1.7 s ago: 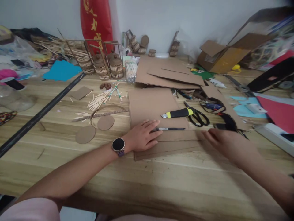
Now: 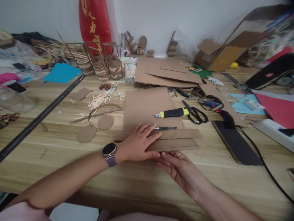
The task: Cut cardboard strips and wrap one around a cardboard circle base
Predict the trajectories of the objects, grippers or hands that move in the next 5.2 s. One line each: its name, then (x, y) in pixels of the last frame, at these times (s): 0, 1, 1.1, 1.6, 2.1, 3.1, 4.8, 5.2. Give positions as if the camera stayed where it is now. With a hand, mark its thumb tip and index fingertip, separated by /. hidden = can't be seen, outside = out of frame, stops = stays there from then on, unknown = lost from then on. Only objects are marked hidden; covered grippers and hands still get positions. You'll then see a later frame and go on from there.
yellow and black utility knife: (173, 113) (173, 113) (173, 113) (165, 116) (149, 137) (139, 149) (146, 148) (127, 150)
wide cardboard strip: (163, 134) (152, 137) stops
left hand: (160, 157)/(160, 134) (154, 155)/(155, 144) (146, 158)/(149, 155) (137, 158)/(142, 157) (129, 172)/(134, 162) (130, 172)/(134, 162) (129, 177)/(131, 164) (131, 177)/(131, 163)
right hand: (161, 152)/(163, 154) (162, 149)/(165, 155) (164, 153)/(165, 159) (167, 117)/(162, 112) (155, 142)/(154, 140) (153, 153)/(148, 156) (152, 151)/(153, 150) (145, 154)/(138, 155)

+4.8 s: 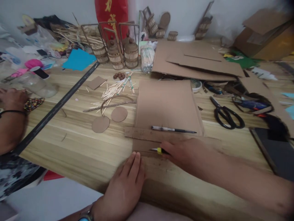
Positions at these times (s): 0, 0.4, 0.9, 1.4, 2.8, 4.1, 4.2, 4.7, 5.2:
yellow and black utility knife: (164, 152) (144, 151) (142, 150) (142, 150) (181, 157) hidden hidden (220, 139) (226, 138)
left hand: (140, 173)/(142, 160) (142, 173)/(143, 159) (143, 174)/(143, 159) (142, 173)/(143, 159) (151, 170)/(149, 157) (155, 166)/(155, 154) (155, 166)/(155, 153) (153, 166)/(152, 153) (133, 157)/(134, 144)
right hand: (167, 152)/(168, 151) (159, 154)/(151, 153) (157, 154)/(150, 154) (154, 155)/(149, 154) (198, 159)/(185, 160) unknown

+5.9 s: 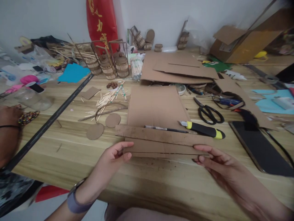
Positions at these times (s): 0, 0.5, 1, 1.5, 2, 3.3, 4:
yellow and black utility knife: (203, 130) (203, 130) (203, 130) (203, 138) (240, 158) (239, 174) (232, 173)
cardboard sheet: (156, 117) (156, 114) (156, 124) stops
wide cardboard strip: (162, 135) (163, 131) (162, 146) (163, 150) stops
left hand: (131, 153)/(132, 144) (126, 151)/(130, 141) (123, 161)/(130, 160) (123, 171)/(130, 168) (124, 171)/(132, 167) (127, 172)/(131, 169) (127, 172)/(131, 170)
right hand: (198, 157)/(195, 149) (205, 155)/(197, 140) (212, 169)/(194, 161) (209, 141)/(200, 132) (233, 166)/(218, 158) (230, 177)/(218, 182) (224, 172)/(211, 173)

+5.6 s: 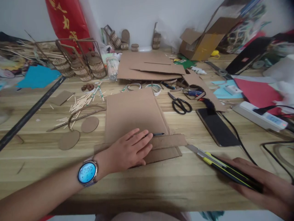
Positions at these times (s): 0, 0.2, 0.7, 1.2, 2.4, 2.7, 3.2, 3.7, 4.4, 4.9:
yellow and black utility knife: (225, 169) (218, 166) (206, 159) (203, 160) (195, 175) (189, 177) (181, 179) (175, 179) (169, 177) (166, 176)
wide cardboard strip: (156, 142) (156, 142) (142, 143) (142, 140) (158, 139) stops
black and clear pen: (154, 134) (154, 134) (154, 134) (154, 134) (151, 128) (150, 128) (150, 128) (150, 128) (148, 126) (146, 122)
left hand: (148, 162)/(150, 146) (149, 178)/(157, 153) (146, 160)/(158, 151) (152, 165)/(158, 148) (151, 151)/(159, 147) (152, 152)/(159, 146) (152, 150)/(159, 144) (152, 149)/(159, 143) (151, 144)/(156, 139) (150, 143)/(156, 140)
right hand: (226, 177)/(214, 160) (222, 175)/(207, 153) (206, 164)/(193, 150) (205, 166)/(191, 150) (198, 185)/(190, 162) (193, 188)/(185, 166) (186, 192)/(179, 169) (178, 191)/(172, 166) (173, 190)/(166, 167) (170, 188)/(163, 166)

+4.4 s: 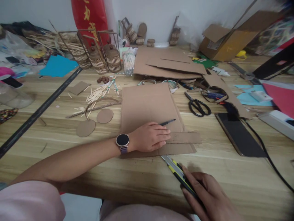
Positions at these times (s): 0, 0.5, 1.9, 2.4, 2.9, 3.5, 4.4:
yellow and black utility knife: (182, 178) (179, 176) (169, 182) hidden hidden (166, 174) (145, 169)
black and clear pen: (163, 124) (162, 120) (155, 122) stops
left hand: (166, 143)/(170, 138) (164, 142)/(169, 139) (161, 137)/(166, 137) (144, 131)/(146, 119) stops
right hand: (186, 191)/(180, 167) (183, 189)/(177, 166) (178, 194)/(167, 171) unknown

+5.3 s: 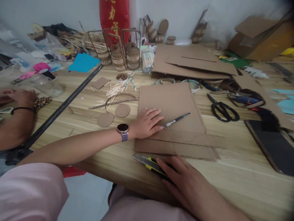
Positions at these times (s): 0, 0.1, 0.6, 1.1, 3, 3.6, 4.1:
yellow and black utility knife: (155, 168) (159, 168) (185, 179) (158, 169) (189, 124) (197, 130) (197, 130)
thin cardboard strip: hidden hidden hidden hidden (145, 156) (135, 184) (141, 151)
left hand: (162, 129)/(162, 119) (162, 128)/(162, 119) (159, 121)/(160, 118) (159, 122)/(161, 118) (130, 165)/(133, 168) outside/(93, 218) (84, 128)/(98, 150)
right hand: (167, 178)/(156, 161) (170, 179)/(159, 163) (194, 190)/(182, 168) (164, 175)/(157, 159) (180, 153)/(178, 138) (179, 159)/(174, 139) (180, 159)/(170, 161)

